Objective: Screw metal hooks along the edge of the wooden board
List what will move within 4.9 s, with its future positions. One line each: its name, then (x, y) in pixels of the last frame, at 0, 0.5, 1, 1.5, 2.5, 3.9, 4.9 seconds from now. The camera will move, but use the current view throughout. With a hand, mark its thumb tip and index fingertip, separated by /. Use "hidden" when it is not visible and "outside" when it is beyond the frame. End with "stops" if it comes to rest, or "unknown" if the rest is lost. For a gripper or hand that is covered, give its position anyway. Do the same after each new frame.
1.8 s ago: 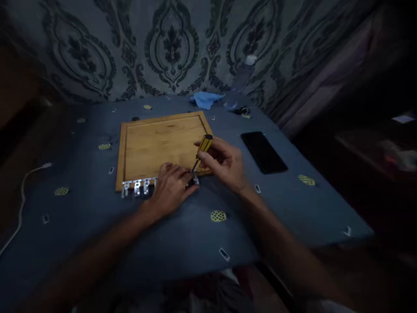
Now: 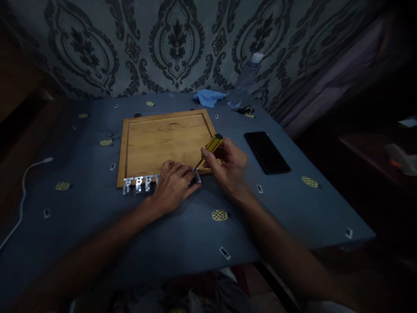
right hand: (199, 150)/(210, 156) (197, 152)/(197, 151) (196, 151)/(204, 156) (196, 151)/(207, 158) (198, 150)/(211, 157) (199, 150)/(211, 159) (201, 148)/(211, 155)

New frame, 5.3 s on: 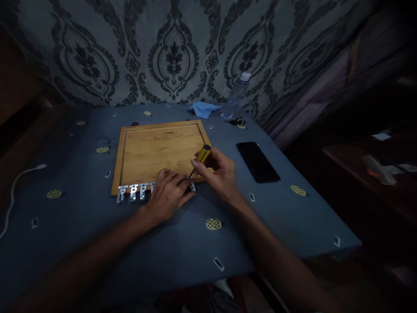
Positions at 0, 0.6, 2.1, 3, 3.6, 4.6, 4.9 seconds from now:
yellow and black screwdriver: (201, 161) (201, 162) (199, 159) (203, 159) (198, 158) (213, 153) (202, 158)
right hand: (190, 160)/(197, 162) (188, 161)/(201, 170) (190, 161)/(198, 163) (194, 157)/(204, 165) (189, 160)/(198, 162) (201, 154)/(214, 158) (193, 158)/(204, 162)

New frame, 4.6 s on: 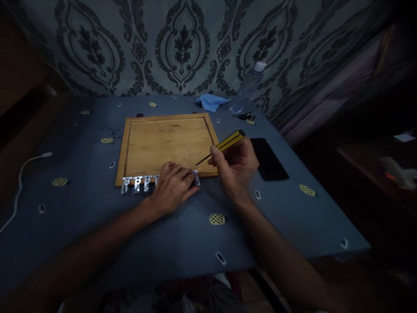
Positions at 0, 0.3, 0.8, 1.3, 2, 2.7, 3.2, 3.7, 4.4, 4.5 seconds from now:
yellow and black screwdriver: (221, 147) (209, 152) (207, 152) (207, 153) (214, 153) (208, 154) (208, 155) (208, 154) (218, 151) (215, 151)
right hand: (208, 147)/(221, 152) (199, 151)/(211, 156) (196, 153)/(210, 157) (195, 154)/(198, 154) (203, 150)/(214, 160) (197, 152)/(208, 162) (195, 155)/(197, 153) (194, 153)/(202, 158) (206, 148)/(207, 151) (204, 148)/(206, 152)

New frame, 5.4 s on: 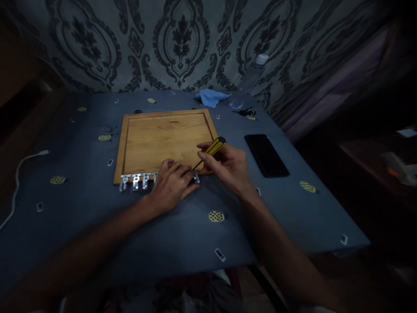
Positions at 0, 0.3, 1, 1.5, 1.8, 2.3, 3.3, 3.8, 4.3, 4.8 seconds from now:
right hand: (196, 152)/(197, 148) (195, 151)/(204, 139) (190, 159)/(196, 155) (194, 151)/(198, 138) (194, 155)/(199, 129) (195, 154)/(194, 139) (199, 156)/(202, 127) (190, 159)/(203, 148) (201, 154)/(202, 129) (193, 153)/(215, 153)

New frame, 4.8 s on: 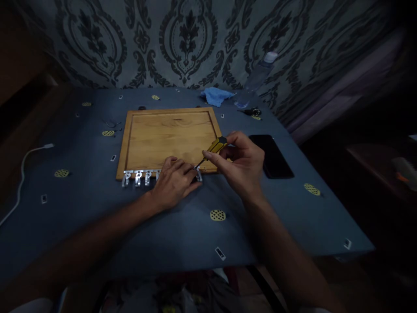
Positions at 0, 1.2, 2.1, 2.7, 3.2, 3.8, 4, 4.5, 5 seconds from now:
right hand: (198, 151)/(220, 152) (208, 141)/(229, 150) (199, 148)/(209, 146) (196, 153)/(215, 157) (199, 149)/(215, 159) (202, 148)/(216, 155) (202, 148)/(215, 156) (199, 149)/(215, 156) (199, 145)/(220, 156)

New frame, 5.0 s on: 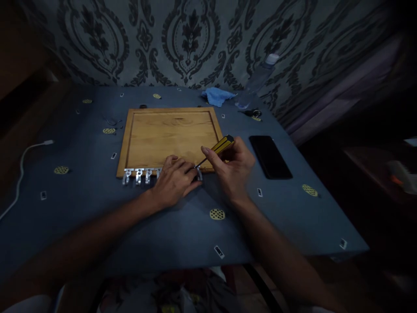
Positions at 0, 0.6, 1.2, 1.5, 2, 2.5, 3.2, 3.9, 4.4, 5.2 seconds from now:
yellow and black screwdriver: (216, 150) (212, 150) (208, 145) (207, 143) (180, 143) (180, 142) (180, 142) (176, 135) (189, 137) (195, 146)
left hand: (200, 182)/(197, 174) (201, 182)/(197, 174) (201, 181)/(194, 174) (201, 181)/(194, 173) (200, 181)/(195, 172) (200, 181)/(195, 172) (201, 179)/(195, 171) (170, 137)/(166, 136) (199, 121)/(188, 119) (201, 138)/(197, 133)
right hand: (201, 144)/(220, 156) (199, 148)/(217, 157) (195, 148)/(204, 159) (194, 149)/(200, 159) (196, 157)/(195, 159) (202, 173)/(192, 168) (211, 176)/(192, 172) stops

